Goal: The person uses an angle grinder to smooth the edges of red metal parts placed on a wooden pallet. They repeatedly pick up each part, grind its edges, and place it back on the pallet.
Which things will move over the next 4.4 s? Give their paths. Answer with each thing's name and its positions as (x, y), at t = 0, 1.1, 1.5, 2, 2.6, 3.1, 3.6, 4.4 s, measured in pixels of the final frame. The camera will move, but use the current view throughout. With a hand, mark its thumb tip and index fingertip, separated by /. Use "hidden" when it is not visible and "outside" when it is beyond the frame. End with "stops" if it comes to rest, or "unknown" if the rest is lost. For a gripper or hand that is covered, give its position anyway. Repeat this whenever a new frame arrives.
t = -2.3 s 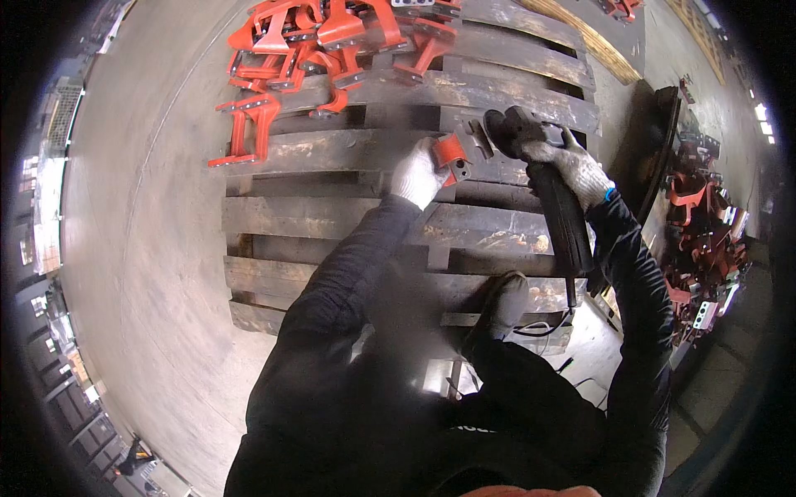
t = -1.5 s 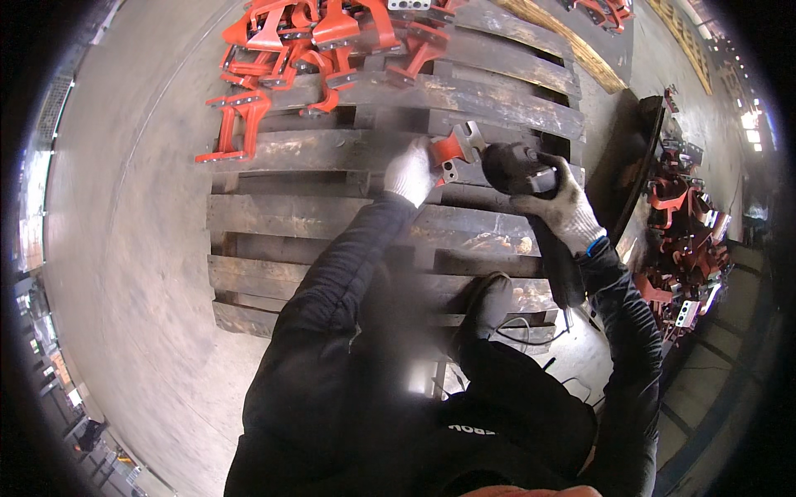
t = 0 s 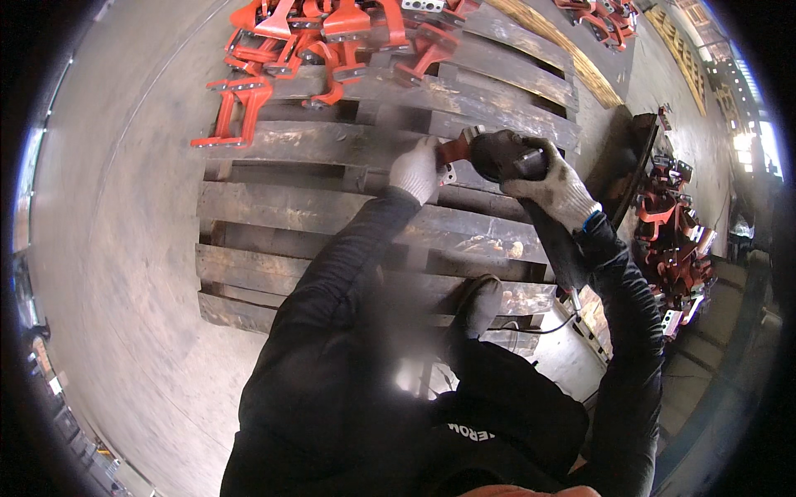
black angle grinder: (537, 193) (537, 223) (509, 211) (499, 214) (482, 191) (479, 187) (478, 192) (493, 207)
red metal bracket: (455, 152) (441, 147) (428, 206) (429, 206) (448, 216) (450, 217) (442, 205) (430, 182)
left hand: (438, 161)/(433, 150) (427, 165)/(411, 139) (423, 202)/(421, 205) (422, 207)/(422, 204) (433, 212)/(443, 210) (434, 209)/(445, 210) (428, 209)/(440, 205) (406, 173)/(419, 178)
right hand: (508, 188)/(527, 146) (526, 214)/(549, 189) (492, 206)/(521, 171) (483, 206)/(508, 173) (475, 220)/(491, 178) (472, 221)/(489, 178) (468, 231)/(487, 186) (481, 224)/(511, 186)

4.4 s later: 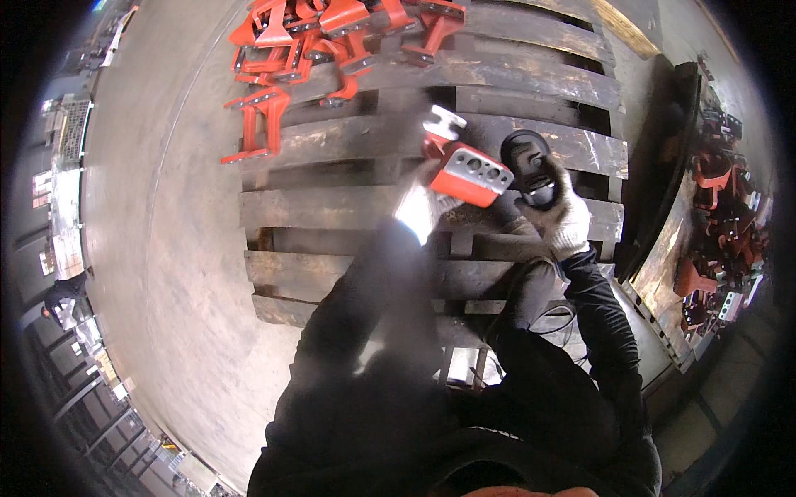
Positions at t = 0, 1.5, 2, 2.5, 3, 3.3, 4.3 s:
black angle grinder: (532, 184) (529, 209) (523, 179) (511, 178) (525, 196) (524, 192) (532, 148)
red metal bracket: (460, 164) (428, 144) (440, 143) (434, 142) (424, 138) (423, 137) (464, 137)
left hand: (432, 158)/(449, 161) (408, 142)/(420, 139) (472, 132)/(477, 124) (412, 138)/(430, 144) (395, 139)/(411, 136) (401, 133)/(416, 134) (456, 152)/(443, 135)
right hand: (522, 205)/(549, 158) (519, 204)/(532, 168) (500, 188)/(534, 134) (489, 190)/(515, 133) (503, 203)/(530, 154) (505, 208)/(531, 152) (509, 153)/(522, 109)

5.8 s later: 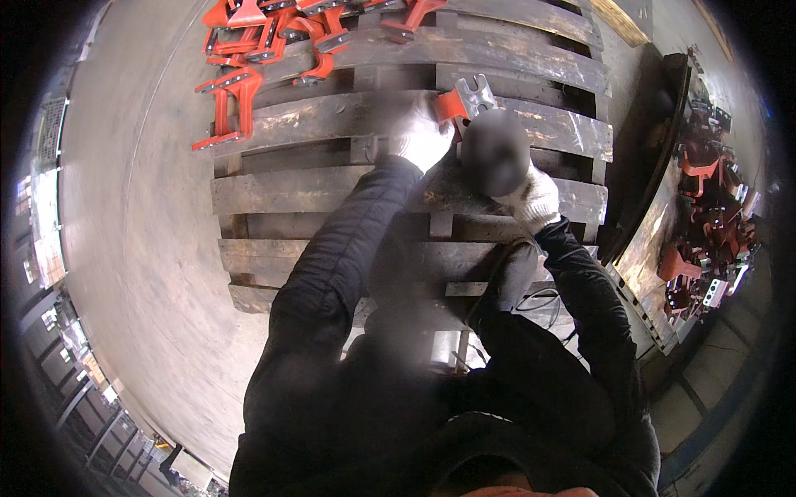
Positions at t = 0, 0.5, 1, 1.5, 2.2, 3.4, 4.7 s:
black angle grinder: (504, 168) (517, 166) (520, 167) (519, 175) (509, 164) (508, 140) (539, 158)
right hand: (492, 189)/(508, 146) (505, 179)/(527, 141) (511, 179)/(529, 147) (482, 131)/(483, 125) (497, 185)/(502, 133) (486, 144)/(505, 103) (520, 172)/(547, 136)

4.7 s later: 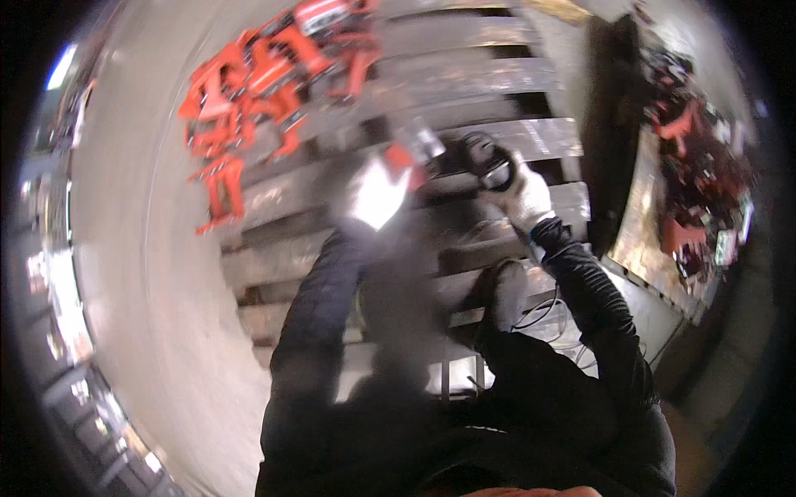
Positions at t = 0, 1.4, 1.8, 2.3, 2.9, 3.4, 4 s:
black angle grinder: (498, 176) (491, 217) (490, 200) (476, 198) (504, 199) (503, 205) (496, 169)
red metal bracket: (233, 189) (233, 189) (233, 189) (232, 192) (288, 250) (311, 209) (382, 166)
left hand: (411, 170)/(385, 157) (261, 252)/(242, 241) (260, 224)/(234, 246) (237, 217)/(222, 233) (318, 202)/(293, 195) (328, 206)/(312, 205) (399, 183)/(376, 163)
right hand: (483, 196)/(500, 152) (484, 239)/(497, 194) (479, 213)/(492, 160) (462, 212)/(474, 158) (488, 210)/(507, 162) (482, 214)/(502, 163) (475, 168)/(477, 129)

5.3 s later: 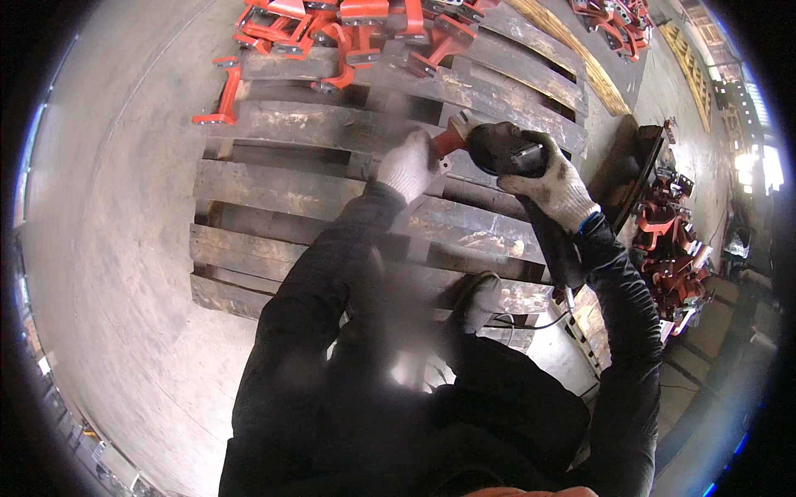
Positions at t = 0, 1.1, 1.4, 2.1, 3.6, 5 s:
black angle grinder: (535, 186) (541, 195) (527, 171) (527, 159) (508, 205) (481, 178)
red metal bracket: (448, 142) (444, 141) (444, 142) (445, 142) (452, 191) (451, 190)
left hand: (442, 163)/(424, 143) (441, 161)/(423, 144) (444, 161)/(424, 145) (443, 161)/(425, 145) (421, 182)/(426, 186) (423, 182)/(434, 185)
right hand: (506, 184)/(526, 139) (516, 191)/(531, 144) (500, 163)/(520, 120) (498, 149)/(513, 112) (489, 201)/(515, 165) (469, 214)/(492, 170)

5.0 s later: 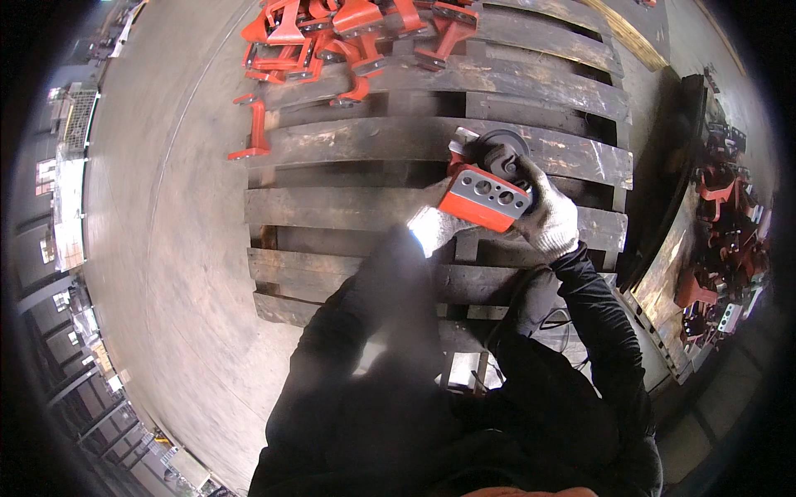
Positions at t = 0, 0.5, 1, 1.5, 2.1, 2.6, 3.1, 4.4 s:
black angle grinder: (512, 168) (524, 181) (511, 202) (533, 199) (535, 221) (511, 175) (511, 186) (561, 180)
red metal bracket: (474, 189) (459, 179) (408, 146) (421, 153) (424, 150) (443, 161) (433, 151) (446, 133)
left hand: (459, 180)/(472, 181) (440, 173)/(450, 174) (408, 136)/(403, 143) (411, 145)/(411, 154) (399, 144)/(413, 140) (426, 160)/(441, 158) (414, 159)/(429, 157) (441, 131)/(426, 129)
right hand: (507, 209)/(522, 157) (514, 207)/(535, 159) (499, 222)/(522, 164) (512, 206)/(535, 155) (519, 213)/(536, 172) (494, 189)/(516, 131) (488, 204)/(517, 144) (538, 179)/(565, 140)

